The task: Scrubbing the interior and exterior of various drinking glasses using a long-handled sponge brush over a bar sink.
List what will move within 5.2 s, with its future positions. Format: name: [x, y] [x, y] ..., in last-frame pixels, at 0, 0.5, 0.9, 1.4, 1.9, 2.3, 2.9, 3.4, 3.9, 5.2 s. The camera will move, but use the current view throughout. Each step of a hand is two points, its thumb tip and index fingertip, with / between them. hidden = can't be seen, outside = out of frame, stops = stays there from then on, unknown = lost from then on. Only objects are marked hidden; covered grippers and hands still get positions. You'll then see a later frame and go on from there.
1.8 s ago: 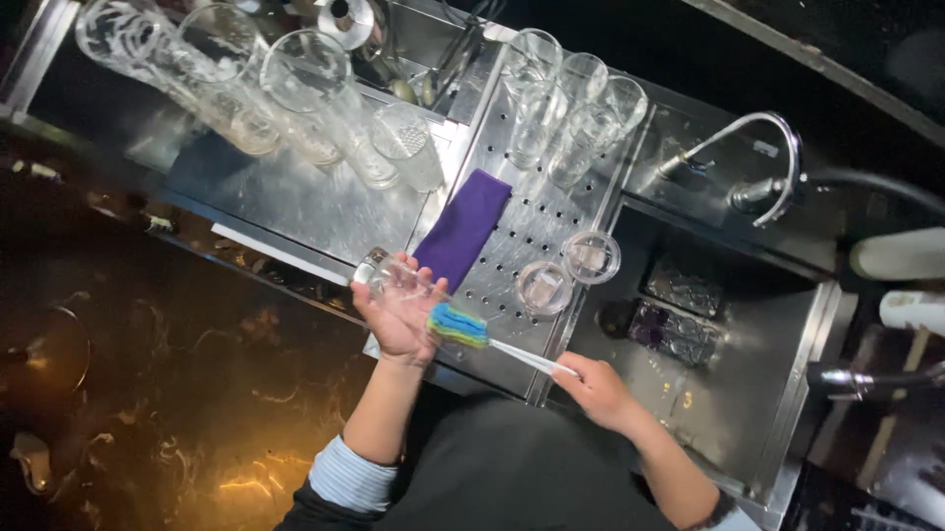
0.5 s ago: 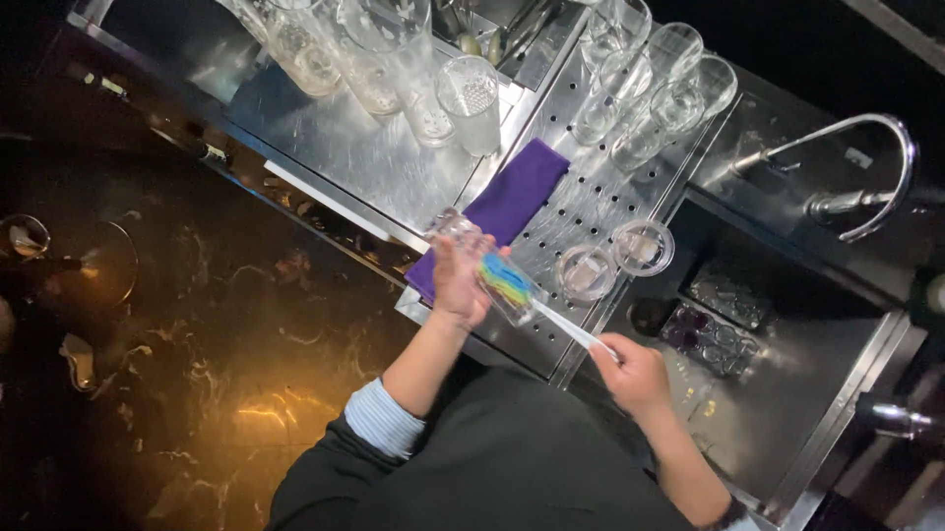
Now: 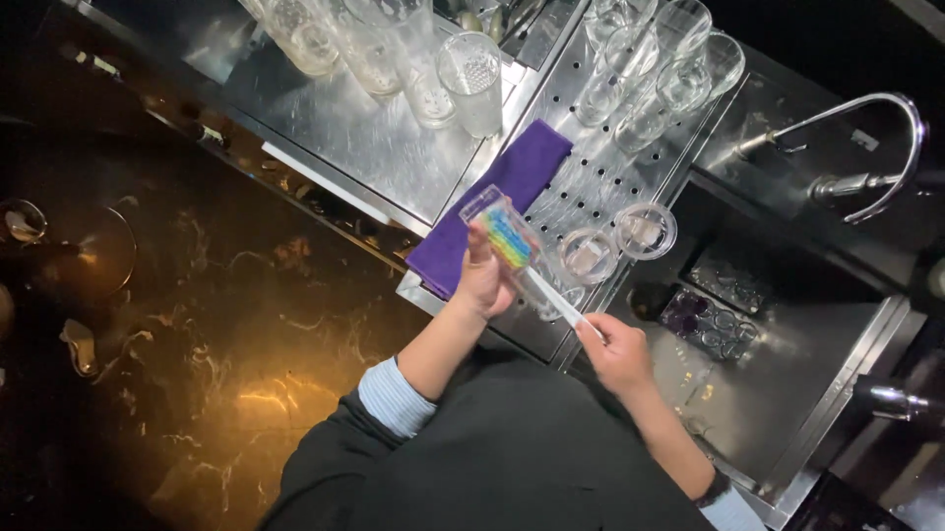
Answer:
long-handled rainbow sponge brush: [537, 280] [540, 284] [535, 287] [542, 289] [549, 302] [551, 294] [545, 278] [571, 296] [585, 247] [552, 326]
tall clear patterned glass: [517, 251] [497, 243] [498, 248] [488, 244] [496, 243] [495, 230] [516, 240] [495, 236] [510, 275] [501, 285]
left hand: [469, 222]/[518, 209] [455, 211]/[489, 205] [452, 218]/[488, 210] [431, 208]/[479, 206] [444, 213]/[499, 197] [462, 213]/[501, 201] [505, 216]/[523, 204] [466, 184]/[519, 200] [502, 207]/[550, 231] [492, 228]/[535, 250]
right hand: [582, 326]/[577, 324] [594, 323]/[589, 325] [590, 326]/[586, 325] [603, 323]/[599, 326] [609, 340]/[601, 339] [609, 336]/[601, 334] [585, 327]/[573, 328] [622, 337]/[615, 338] [626, 300]/[620, 300] [617, 347]/[617, 349]

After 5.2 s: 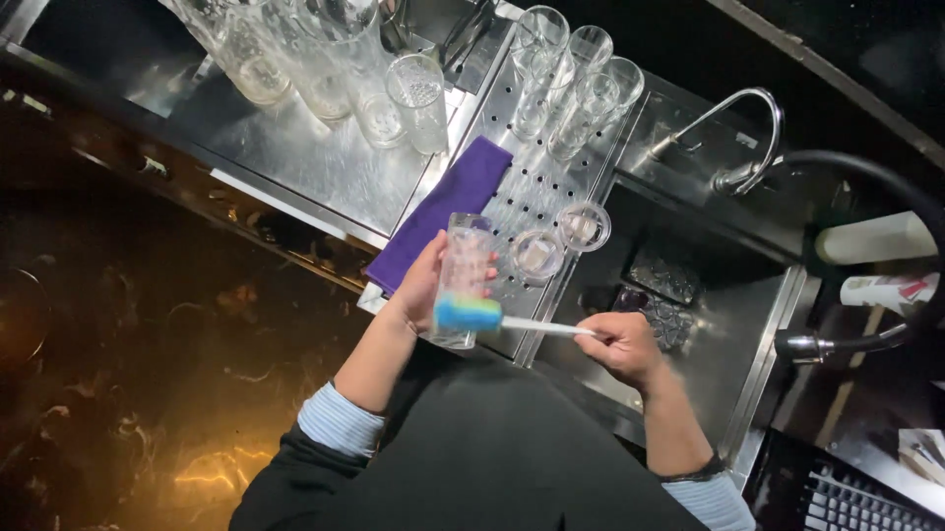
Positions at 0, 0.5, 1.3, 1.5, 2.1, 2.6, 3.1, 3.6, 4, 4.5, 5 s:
long-handled rainbow sponge brush: [512, 322] [528, 285] [564, 236] [552, 236] [578, 233] [612, 236] [606, 264] [545, 305] [537, 293] [505, 283] [499, 275]
tall clear patterned glass: [462, 280] [459, 286] [397, 203] [376, 181] [361, 152] stops
tall clear patterned glass: [539, 97] [539, 97] [539, 97] [539, 97] [539, 97] [534, 91] [513, 182] [534, 270] [464, 219] [490, 256] [483, 245]
left hand: [449, 231]/[490, 250] [466, 225]/[504, 247] [373, 178]/[417, 181] [354, 171]/[383, 168] [354, 187]/[369, 206] [543, 129]/[512, 82] [499, 164]/[507, 137] [500, 289]/[501, 232] [390, 192]/[401, 171] [405, 210]/[451, 198] [450, 224]/[477, 197]
right hand: [573, 333]/[573, 335] [573, 322]/[572, 325] [592, 287]/[587, 293] [583, 287]/[580, 292] [603, 284]/[600, 293] [627, 295]/[619, 296] [648, 307]/[646, 319] [602, 339]/[599, 345] [601, 322]/[596, 329] [562, 321]/[553, 333] [552, 318]/[548, 336]

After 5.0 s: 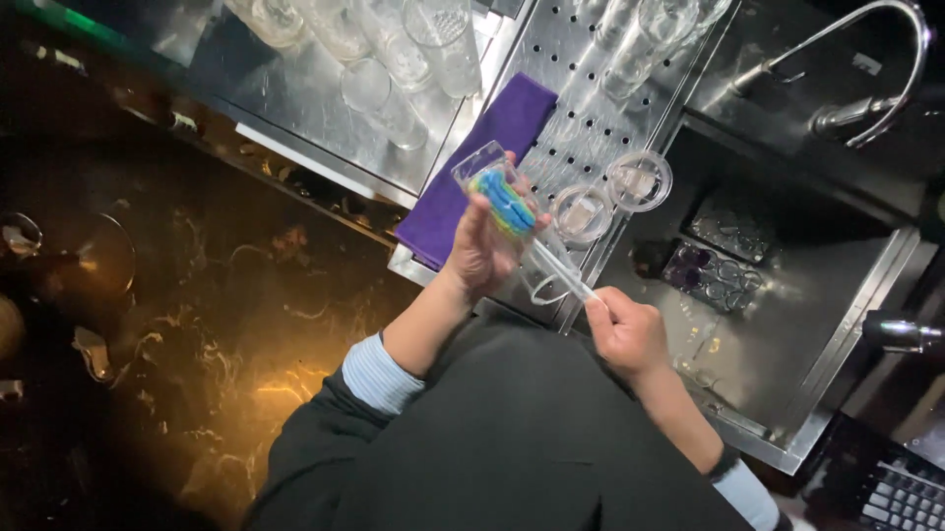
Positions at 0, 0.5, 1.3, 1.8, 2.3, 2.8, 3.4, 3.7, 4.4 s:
long-handled rainbow sponge brush: [537, 245] [546, 246] [545, 257] [527, 258] [524, 268] [570, 278] [579, 210] [544, 269] [531, 317]
tall clear patterned glass: [515, 223] [524, 218] [499, 235] [509, 246] [490, 236] [481, 245] [496, 264] [483, 251] [490, 258]
left hand: [480, 194]/[513, 157] [485, 184]/[517, 162] [448, 190]/[485, 181] [464, 204]/[493, 185] [430, 191]/[473, 172] [433, 183]/[477, 173] [482, 190]/[530, 203] [472, 185]/[522, 208] [482, 195]/[521, 214]
right hand: [594, 294]/[589, 313] [604, 298]/[598, 318] [606, 302]/[605, 302] [583, 308]/[579, 310] [587, 312]/[578, 311] [643, 314]/[633, 315] [638, 269]/[637, 271] [614, 301]/[619, 303] [603, 330]/[615, 327]

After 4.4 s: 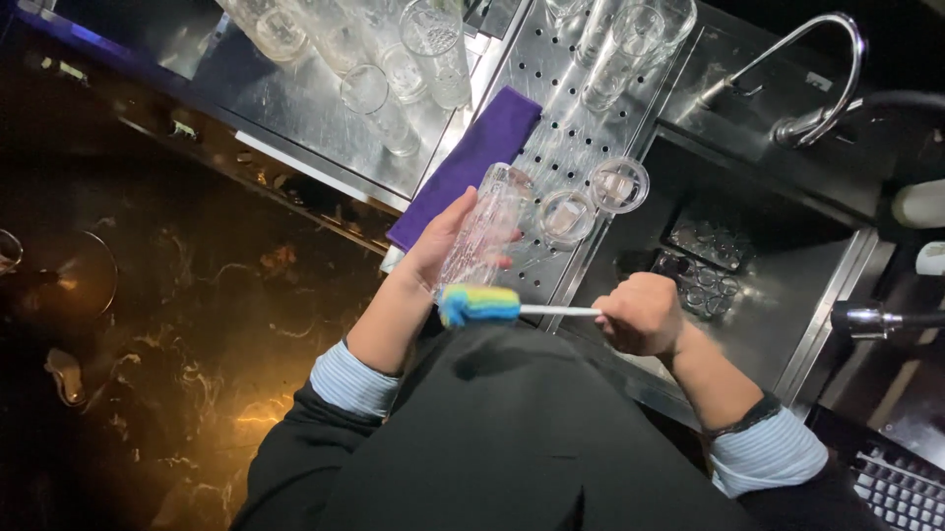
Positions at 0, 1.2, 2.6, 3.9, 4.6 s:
long-handled rainbow sponge brush: [523, 308] [522, 296] [520, 297] [562, 222] [568, 221]
tall clear patterned glass: [484, 239] [484, 239] [474, 241] [439, 201] [428, 126]
left hand: [475, 186]/[512, 206] [472, 190]/[498, 207] [460, 194]/[513, 213] [418, 169]/[455, 181] [401, 115]/[453, 118]
right hand: [592, 318]/[603, 317] [587, 306]/[592, 302] [577, 306]/[581, 308] [595, 271]/[591, 278] [599, 273]/[595, 276]

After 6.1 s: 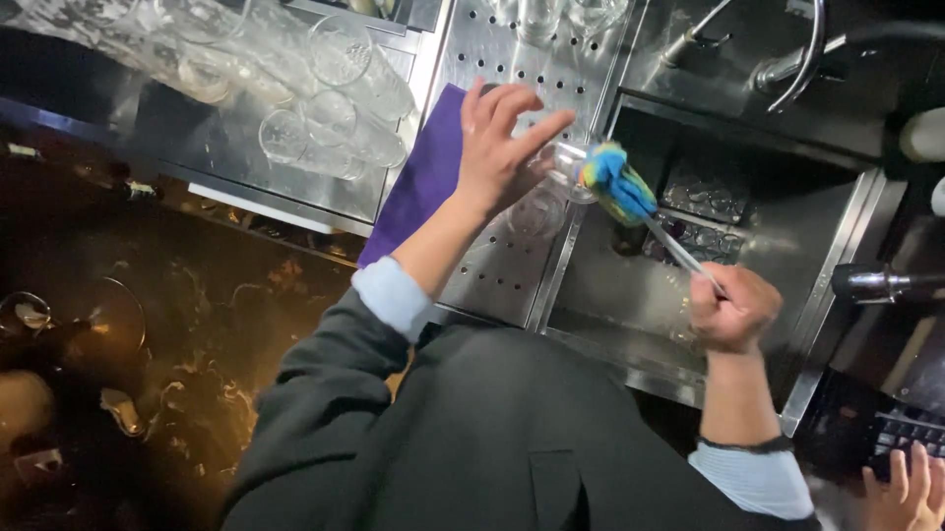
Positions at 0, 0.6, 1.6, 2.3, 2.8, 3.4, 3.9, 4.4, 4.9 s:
long-handled rainbow sponge brush: [650, 223] [581, 235] [501, 243] [509, 284] [503, 283] [481, 254] [495, 259] [506, 255] [496, 265]
tall clear cut-pattern glass: [549, 159] [551, 202] [457, 220] [414, 234] [416, 246] [447, 246] [459, 249] [471, 230] [443, 219]
left hand: [558, 139]/[566, 112] [557, 189]/[594, 208] [449, 211]/[432, 161] [331, 211]/[374, 171] [345, 225]/[378, 186] [398, 231]/[414, 189] [383, 224]/[415, 183] [447, 204]/[448, 186] [390, 193]/[423, 168]
right hand: [706, 273]/[695, 275] [623, 290]/[615, 296] [546, 286]/[536, 293] [564, 309]/[559, 315] [555, 310]/[552, 318] [525, 294]/[529, 305] [542, 297]/[545, 312] [552, 296]/[573, 316] [542, 305]/[559, 319]

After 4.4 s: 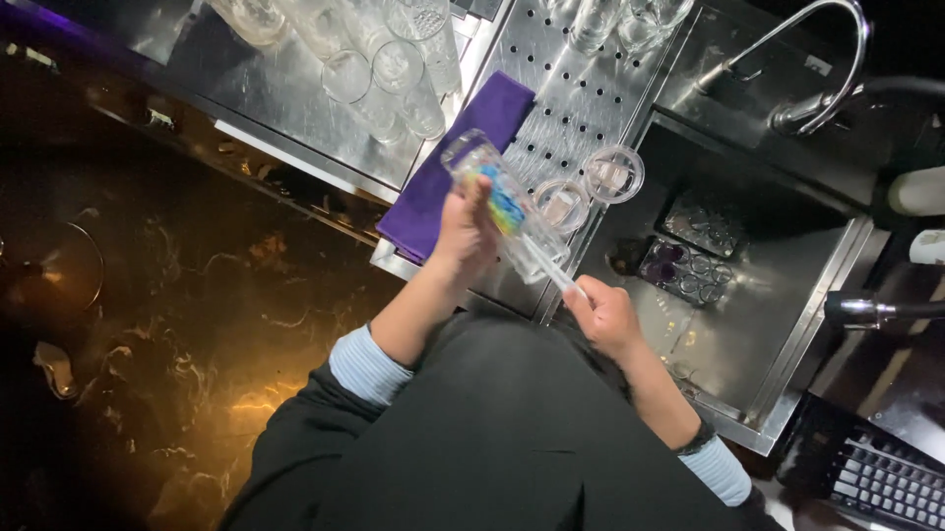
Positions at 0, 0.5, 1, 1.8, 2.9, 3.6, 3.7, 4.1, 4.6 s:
long-handled rainbow sponge brush: [527, 242] [516, 251] [522, 262] [591, 280] [569, 201] [561, 238] [564, 229] [545, 258] [551, 247]
tall clear cut-pattern glass: [505, 207] [480, 192] [481, 199] [459, 184] [489, 233] stops
left hand: [492, 174]/[488, 162] [439, 154]/[468, 141] [453, 163]/[471, 146] [411, 142]/[459, 138] [482, 170]/[522, 183] [482, 176]/[504, 171] [484, 172]/[517, 171] [496, 174]/[533, 187] [483, 178]/[518, 194]
right hand: [567, 287]/[583, 310] [556, 294]/[568, 311] [559, 302]/[574, 319] [621, 316]/[636, 334] [607, 244]/[611, 254] [593, 259]/[602, 265] [592, 261]/[606, 270] [583, 272]/[604, 277] [583, 263]/[600, 265]

